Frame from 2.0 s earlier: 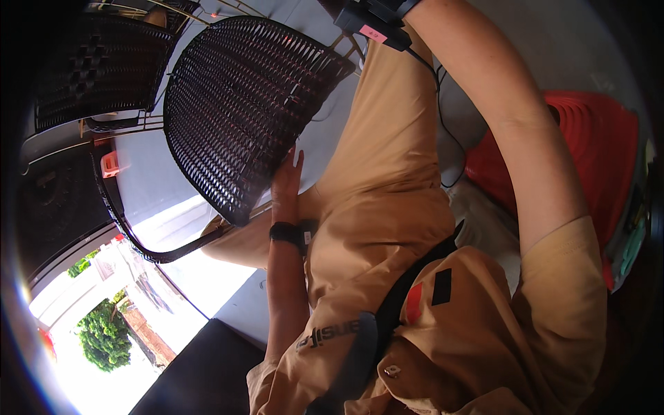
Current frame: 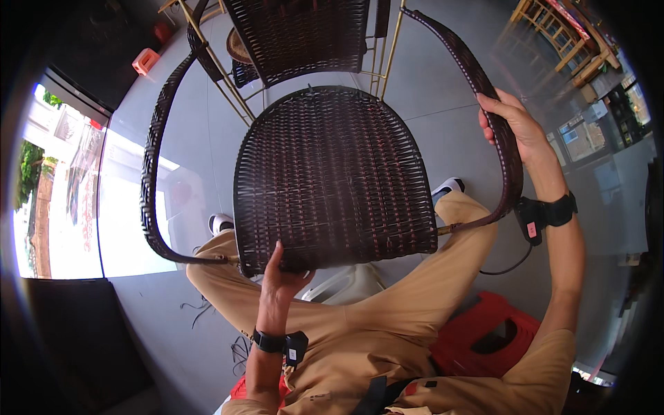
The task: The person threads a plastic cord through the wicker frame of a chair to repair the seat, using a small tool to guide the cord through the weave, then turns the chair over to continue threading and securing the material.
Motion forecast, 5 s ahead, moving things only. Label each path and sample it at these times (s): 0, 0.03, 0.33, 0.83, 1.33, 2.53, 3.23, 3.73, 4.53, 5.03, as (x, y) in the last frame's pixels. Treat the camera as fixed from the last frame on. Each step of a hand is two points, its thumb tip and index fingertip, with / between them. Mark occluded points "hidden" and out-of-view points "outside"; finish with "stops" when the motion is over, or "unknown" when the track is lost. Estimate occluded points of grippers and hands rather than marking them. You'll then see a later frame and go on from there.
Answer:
dark brown wicker armchair: (332, 161) (333, 161) (341, 141) (303, 156) (284, 175) (292, 117) (315, 141) (317, 136) stops
left hand: (280, 242)/(297, 239) (279, 240)/(296, 239) (265, 206)/(280, 209) (228, 180)/(242, 179) (280, 218)/(290, 209) (249, 185)/(260, 192) (240, 189)/(248, 194) (241, 197)/(242, 198) (249, 213)/(240, 190) (242, 196)/(240, 190)
right hand: (478, 95)/(479, 102) (480, 98)/(482, 105) (503, 106)/(505, 118) (460, 170)/(442, 164) (467, 74)/(448, 74) (438, 79)/(415, 82) (430, 113)/(427, 117) (371, 82)/(370, 76) (371, 75)/(374, 76) (375, 83)/(372, 82)

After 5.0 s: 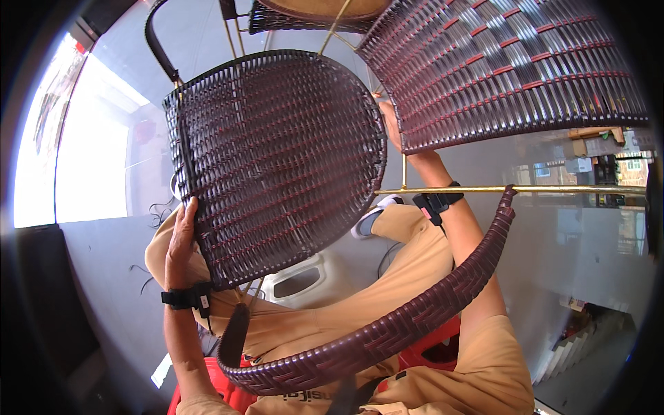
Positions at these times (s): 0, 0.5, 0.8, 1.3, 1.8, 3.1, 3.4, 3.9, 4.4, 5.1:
dark brown wicker armchair: (296, 161) (286, 154) (247, 195) (262, 203) (244, 172) (306, 69) (312, 59) (313, 114) stops
left hand: (197, 210)/(197, 194) (211, 284)/(196, 250) (286, 344)/(232, 306) (251, 304)/(235, 290) (151, 267)/(145, 260) (315, 232)/(304, 200) (294, 154)/(294, 127) (266, 182)/(277, 150) (256, 186)/(268, 156) (253, 190)/(262, 158)
right hand: (389, 111)/(386, 109) (374, 103)/(382, 116) (371, 96)/(370, 108) (370, 93)/(375, 111) (367, 100)/(365, 112) (336, 138)/(333, 142) (332, 129)/(326, 137) (339, 153)/(335, 168) (324, 164)/(328, 170) (347, 165)/(345, 177)

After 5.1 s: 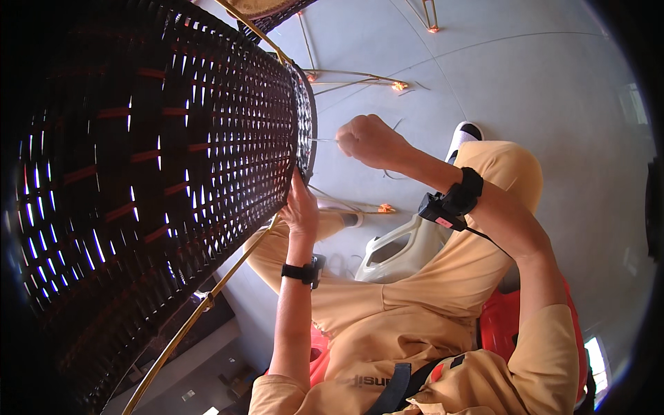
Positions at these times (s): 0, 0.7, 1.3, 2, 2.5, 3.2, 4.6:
dark plastic weaving cord: (325, 140) (331, 147) (344, 125) (324, 137) (329, 141) (327, 143) (311, 136)
left hand: (293, 185)/(286, 158) (331, 174)/(320, 150) (327, 140)/(327, 140) (318, 152)/(297, 136) (314, 150)/(302, 134) (306, 145)/(303, 134) (299, 142)/(294, 132)
right hand: (345, 141)/(353, 152) (356, 154)/(353, 162) (370, 122)/(362, 124) (342, 113)/(330, 122) (335, 129)/(327, 125) (324, 135)/(319, 134) (315, 133)/(306, 132)

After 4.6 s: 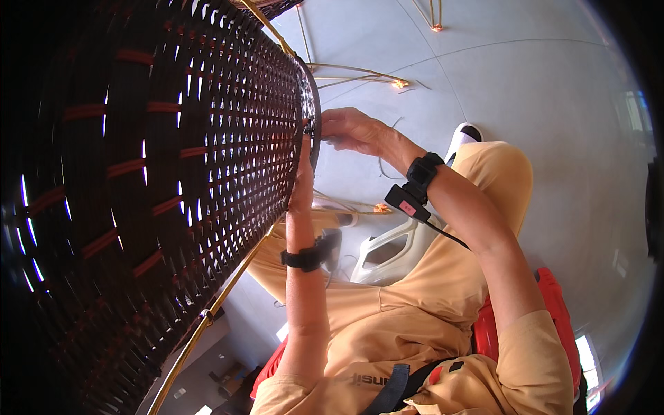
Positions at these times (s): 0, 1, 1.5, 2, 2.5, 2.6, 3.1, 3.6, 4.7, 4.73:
dark plastic weaving cord: (314, 133) (325, 138) (317, 135) (323, 128) (323, 125) (325, 124) (325, 127) (324, 132) stops
left hand: (302, 138)/(298, 128) (310, 138)/(310, 132) (307, 135)/(308, 126) (310, 132)/(306, 119) (330, 166)/(327, 153) (328, 157)/(326, 143) (319, 132)/(326, 134) (320, 131)/(324, 121) (319, 141)/(323, 126) (320, 140)/(324, 126)
right hand: (318, 130)/(309, 128) (331, 128)/(326, 128) (323, 136)/(312, 126) (339, 118)/(331, 118) (337, 118)/(331, 118) (337, 117)/(333, 117) (333, 119)/(327, 117) (329, 124)/(327, 121) (329, 130)/(336, 130) (327, 130)/(337, 129)

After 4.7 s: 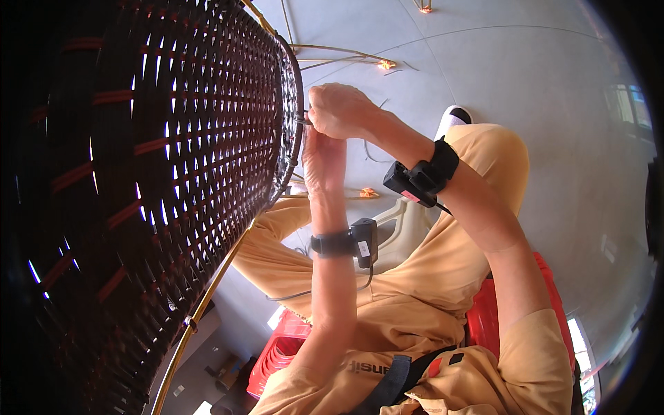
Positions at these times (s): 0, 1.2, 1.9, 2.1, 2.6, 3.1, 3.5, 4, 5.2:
dark plastic weaving cord: (306, 120) (306, 121) (300, 118) (299, 119) (303, 125) (313, 113) (310, 115) (316, 111) (307, 119)
left hand: (305, 126)/(309, 110) (330, 142)/(336, 133) (302, 125)/(274, 94) (312, 129)/(279, 95) (302, 129)/(284, 90) (311, 122)/(289, 92) (314, 131)/(273, 100) (305, 120)/(304, 118) (293, 128)/(293, 112)
right hand: (313, 115)/(323, 114) (310, 124)/(318, 130) (310, 120)/(320, 127) (309, 130)/(318, 135) (314, 127)/(326, 137) (322, 111)/(324, 109) (332, 116)/(324, 116) (334, 107)/(330, 98) (313, 110)/(309, 112)

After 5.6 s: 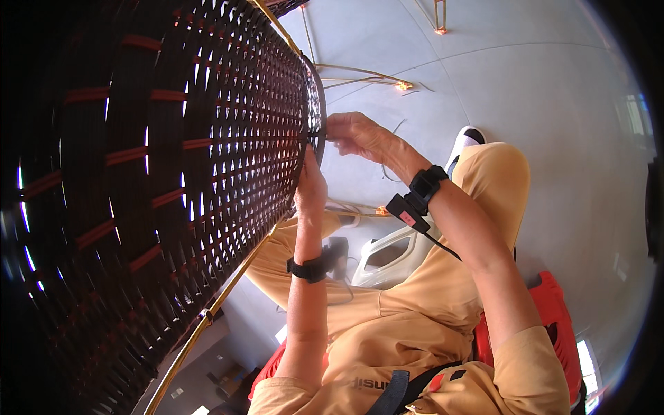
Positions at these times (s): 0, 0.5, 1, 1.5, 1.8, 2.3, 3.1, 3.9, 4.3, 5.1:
left hand: (308, 144)/(303, 133) (308, 144)/(303, 132) (310, 146)/(305, 132) (309, 143)/(313, 133) (313, 133)/(306, 127) (305, 139)/(304, 129) (314, 136)/(304, 127) (308, 126)/(308, 124) (313, 127)/(316, 127) (324, 139)/(321, 129)
right hand: (326, 131)/(319, 131) (333, 133)/(318, 132) (326, 129)/(317, 131) (324, 130)/(315, 130) (326, 132)/(317, 131) (323, 129)/(311, 125) (322, 128)/(317, 122) (328, 124)/(325, 118) stops

